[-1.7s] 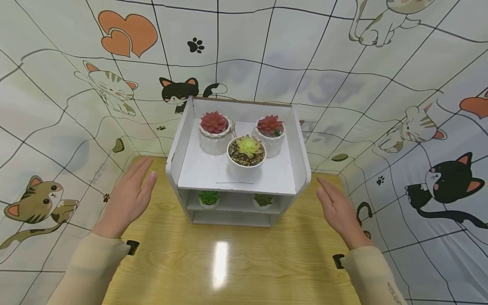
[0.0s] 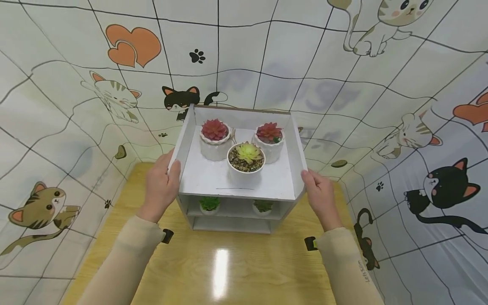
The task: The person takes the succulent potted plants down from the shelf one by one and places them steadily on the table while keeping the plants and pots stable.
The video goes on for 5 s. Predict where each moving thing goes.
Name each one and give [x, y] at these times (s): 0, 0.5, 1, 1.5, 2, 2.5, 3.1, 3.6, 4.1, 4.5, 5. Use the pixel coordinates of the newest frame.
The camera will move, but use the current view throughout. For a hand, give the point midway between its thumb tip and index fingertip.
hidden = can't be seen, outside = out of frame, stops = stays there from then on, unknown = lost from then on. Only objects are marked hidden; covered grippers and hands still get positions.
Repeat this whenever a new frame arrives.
right hand: [306, 170] [309, 173] [310, 173] [312, 175] [318, 190] [315, 192] [310, 174] [311, 172] [310, 174] [308, 178] [308, 180]

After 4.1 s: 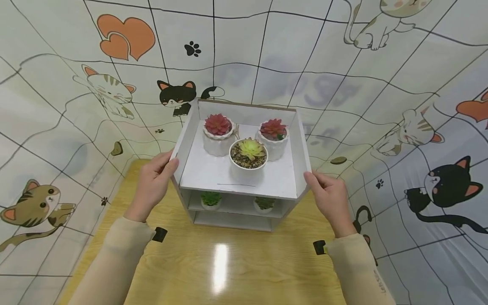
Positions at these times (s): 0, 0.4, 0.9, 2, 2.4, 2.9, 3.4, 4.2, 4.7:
left hand: [180, 153] [180, 154] [179, 154] [177, 159] [175, 165] [180, 165] [207, 168] [230, 166] [237, 162]

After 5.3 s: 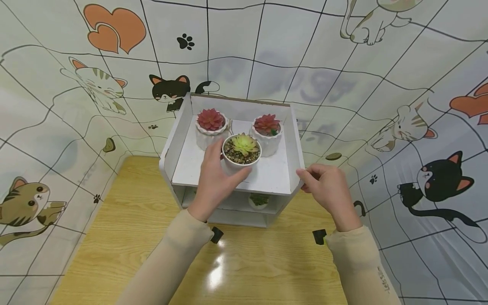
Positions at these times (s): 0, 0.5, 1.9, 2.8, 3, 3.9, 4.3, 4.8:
yellow-green succulent in white pot: [242, 151] [242, 151] [241, 152] [231, 159] [229, 160] [211, 167] [209, 168] [205, 171]
left hand: [240, 152] [242, 151] [245, 152] [235, 160] [233, 162] [217, 170] [214, 171] [209, 175]

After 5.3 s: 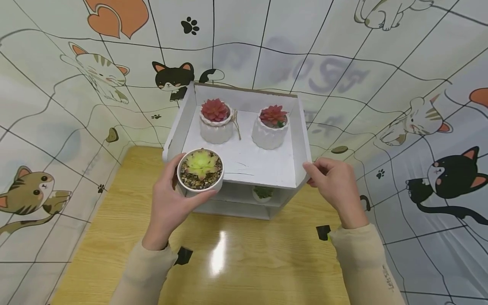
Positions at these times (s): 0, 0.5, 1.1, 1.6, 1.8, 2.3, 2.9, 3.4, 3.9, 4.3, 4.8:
yellow-green succulent in white pot: [200, 171] [193, 176] [186, 180] [178, 188] [176, 191] [176, 195] [177, 198] [177, 203] [177, 205] [178, 207] [180, 210]
left hand: [204, 173] [197, 178] [189, 184] [183, 191] [181, 194] [180, 198] [180, 201] [181, 205] [180, 208] [181, 209] [183, 213]

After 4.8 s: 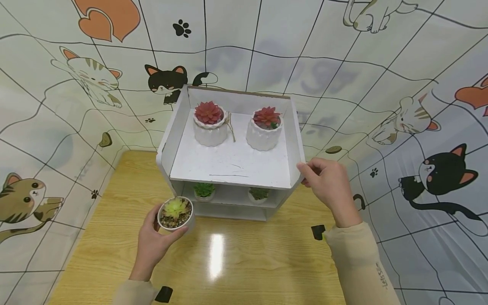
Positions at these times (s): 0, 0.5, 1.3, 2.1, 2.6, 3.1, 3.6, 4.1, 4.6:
yellow-green succulent in white pot: [175, 213] [176, 217] [178, 221] [181, 225] stops
left hand: [178, 216] [179, 218] [181, 222] [182, 227] stops

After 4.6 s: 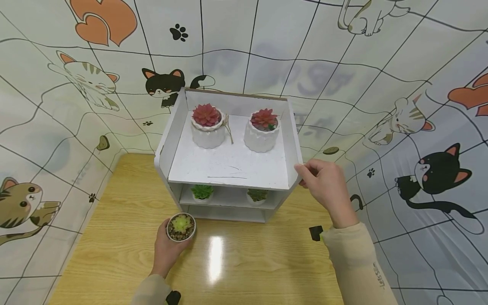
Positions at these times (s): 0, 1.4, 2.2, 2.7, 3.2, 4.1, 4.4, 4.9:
left hand: [182, 230] [174, 229] [171, 216] [173, 206] [177, 202] [185, 193] [187, 190] [193, 182]

